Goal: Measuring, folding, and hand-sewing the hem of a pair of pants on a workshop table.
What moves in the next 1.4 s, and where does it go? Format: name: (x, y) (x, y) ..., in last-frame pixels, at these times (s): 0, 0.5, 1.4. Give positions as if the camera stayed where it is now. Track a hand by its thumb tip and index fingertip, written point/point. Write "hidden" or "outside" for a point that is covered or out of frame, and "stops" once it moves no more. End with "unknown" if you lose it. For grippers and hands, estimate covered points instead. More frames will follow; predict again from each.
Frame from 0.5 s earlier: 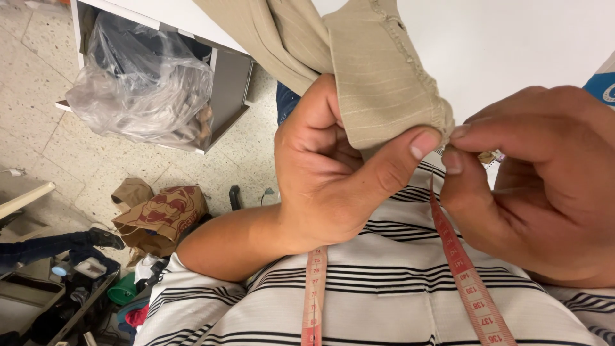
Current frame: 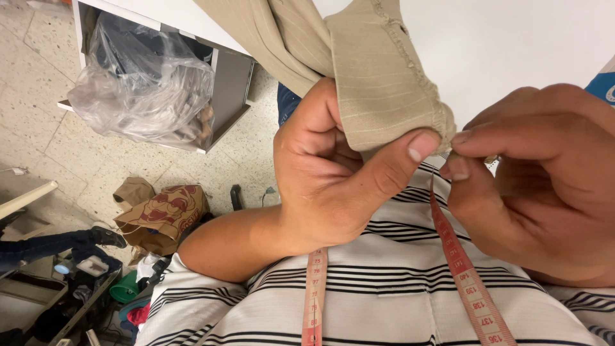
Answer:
beige pinstriped pants: (372, 75) (378, 79) (334, 59)
left hand: (423, 145)/(390, 125) (439, 161)/(394, 144) (387, 103)/(382, 76)
right hand: (458, 149)/(464, 135) (466, 155)/(467, 137) (423, 65)/(432, 75)

